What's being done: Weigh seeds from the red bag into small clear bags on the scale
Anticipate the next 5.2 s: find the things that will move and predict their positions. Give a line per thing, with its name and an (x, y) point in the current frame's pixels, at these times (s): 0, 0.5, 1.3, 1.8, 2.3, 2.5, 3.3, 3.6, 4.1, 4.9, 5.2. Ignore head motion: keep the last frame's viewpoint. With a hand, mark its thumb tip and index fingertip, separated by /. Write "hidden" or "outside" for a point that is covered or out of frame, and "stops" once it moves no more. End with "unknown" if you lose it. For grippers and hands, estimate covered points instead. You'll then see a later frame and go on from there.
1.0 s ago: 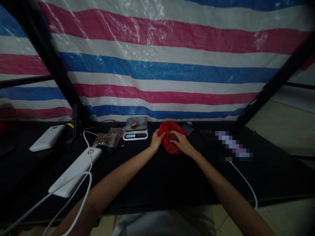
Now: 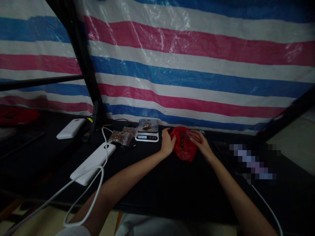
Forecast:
small clear bag with seeds: (147, 126) (151, 125) (163, 126) (162, 127) (148, 120) (151, 125) (148, 125) stops
small clear plastic cup: (192, 135) (188, 137) (174, 114) (167, 118) (179, 123) (184, 128) (182, 145) (180, 146) (179, 142) (189, 133) (190, 134)
left hand: (174, 134)/(171, 128) (155, 127)/(153, 122) (167, 123)/(171, 123) (166, 124)/(168, 123) (153, 122)/(151, 118) (158, 129)/(157, 119) (176, 149)/(174, 148) (172, 143)/(172, 146) (172, 142)/(170, 141) (178, 150)/(175, 135) (165, 130)/(165, 119)
right hand: (190, 139)/(191, 131) (188, 140)/(188, 132) (176, 118)/(173, 110) (172, 119)/(165, 117) (184, 125)/(176, 120) (187, 130)/(181, 125) (185, 147)/(179, 143) (183, 150)/(178, 145) (179, 146)/(178, 139) (187, 136)/(188, 130) (188, 136)/(189, 130)

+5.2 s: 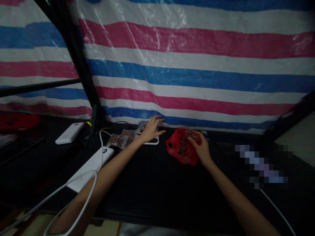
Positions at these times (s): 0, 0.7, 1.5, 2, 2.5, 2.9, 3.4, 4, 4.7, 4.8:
small clear bag with seeds: (143, 127) (150, 125) (163, 129) (157, 126) (149, 125) (147, 128) stops
small clear plastic cup: (191, 135) (187, 135) (170, 119) (175, 119) (202, 135) (190, 142) (184, 150) (183, 150) (189, 142) (191, 140)
left hand: (165, 132)/(164, 121) (154, 128)/(155, 126) (166, 126)/(169, 124) (161, 121)/(164, 121) (158, 130)/(155, 121) (177, 151)/(165, 150) (179, 156)/(176, 156) (175, 152)/(175, 152) (168, 144)/(164, 136) (162, 134)/(158, 126)
right hand: (188, 137)/(190, 131) (185, 138)/(187, 132) (171, 122)/(167, 118) (178, 122)/(173, 116) (201, 138)/(200, 131) (192, 146)/(189, 138) (187, 153)/(183, 146) (183, 154)/(180, 147) (189, 147)/(189, 140) (191, 145)/(190, 137)

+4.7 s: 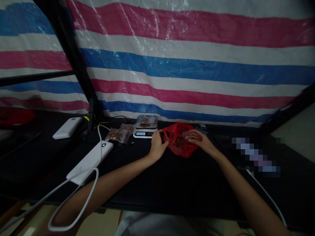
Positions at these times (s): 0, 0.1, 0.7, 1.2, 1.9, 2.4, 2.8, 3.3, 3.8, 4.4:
small clear plastic cup: (188, 135) (190, 133) (175, 118) (160, 109) (155, 113) (166, 125) hidden hidden hidden hidden
left hand: (167, 138)/(164, 130) (161, 128)/(157, 120) (156, 123)/(156, 118) (154, 117)/(157, 112) (155, 119)/(158, 116) (151, 118)/(153, 114) (151, 118)/(152, 113) (152, 119)/(152, 114) (151, 118)/(152, 113) (165, 127)/(167, 120)
right hand: (188, 140)/(188, 133) (190, 138)/(189, 131) (175, 122)/(174, 115) (162, 112)/(159, 105) (159, 114)/(153, 109) (166, 129)/(163, 122) (155, 121)/(155, 118) (157, 118)/(155, 118) (155, 112)/(153, 112) (185, 131)/(181, 131)

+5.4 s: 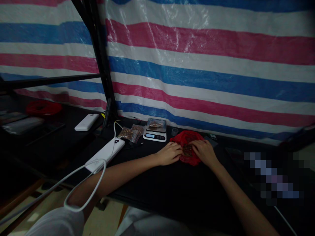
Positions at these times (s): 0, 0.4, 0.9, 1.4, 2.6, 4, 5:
small clear bag with seeds: (156, 125) (156, 125) (156, 125) (157, 124) (178, 145) (182, 151) (185, 149)
left hand: (181, 156)/(184, 156) (181, 157)/(184, 156) (183, 155)/(187, 151) (177, 150)/(182, 142) (179, 149)/(177, 140) (181, 152)/(182, 147) (177, 146)/(178, 148)
right hand: (193, 145)/(189, 145) (194, 145)/(191, 144) (203, 136)/(200, 134) (161, 126)/(162, 125) (184, 141)/(183, 141) (181, 144)/(181, 143) (186, 141)/(186, 141)

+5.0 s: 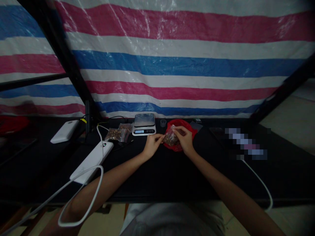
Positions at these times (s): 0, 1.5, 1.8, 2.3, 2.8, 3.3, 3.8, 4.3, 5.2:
small clear bag with seeds: (170, 137) (163, 135) (161, 138) (160, 137) (163, 135) (161, 128) (162, 129) (163, 130) (163, 134)
left hand: (166, 136)/(167, 137) (158, 129)/(159, 128) (157, 129)/(159, 132) (157, 129)/(156, 132) (158, 128)/(159, 128) (158, 121)/(159, 122) (160, 122)/(161, 122) (161, 123)/(162, 123) (162, 126)/(164, 126)
right hand: (173, 130)/(173, 129) (169, 132)/(168, 132) (168, 134)/(166, 134) (168, 134)/(167, 133) (170, 130)/(169, 130) (167, 123)/(167, 123) (167, 125)/(166, 125) stops

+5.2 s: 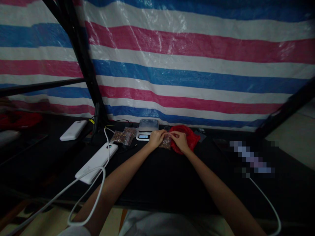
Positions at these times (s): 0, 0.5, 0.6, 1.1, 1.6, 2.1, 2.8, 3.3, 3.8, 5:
small clear bag with seeds: (166, 141) (137, 129) (132, 127) (126, 129) stops
empty small clear bag: hidden (199, 133) (199, 133) (200, 136) (163, 119) (167, 120) (167, 118) (165, 115) (167, 107) (169, 110)
right hand: (169, 133)/(168, 134) (205, 131)/(203, 127) (201, 135)/(202, 130) (200, 136)/(201, 137) (168, 119)/(168, 120) (171, 121)/(170, 121) (171, 119)/(170, 118) (165, 121)/(165, 120) (168, 114)/(166, 111) (167, 111)/(166, 111)

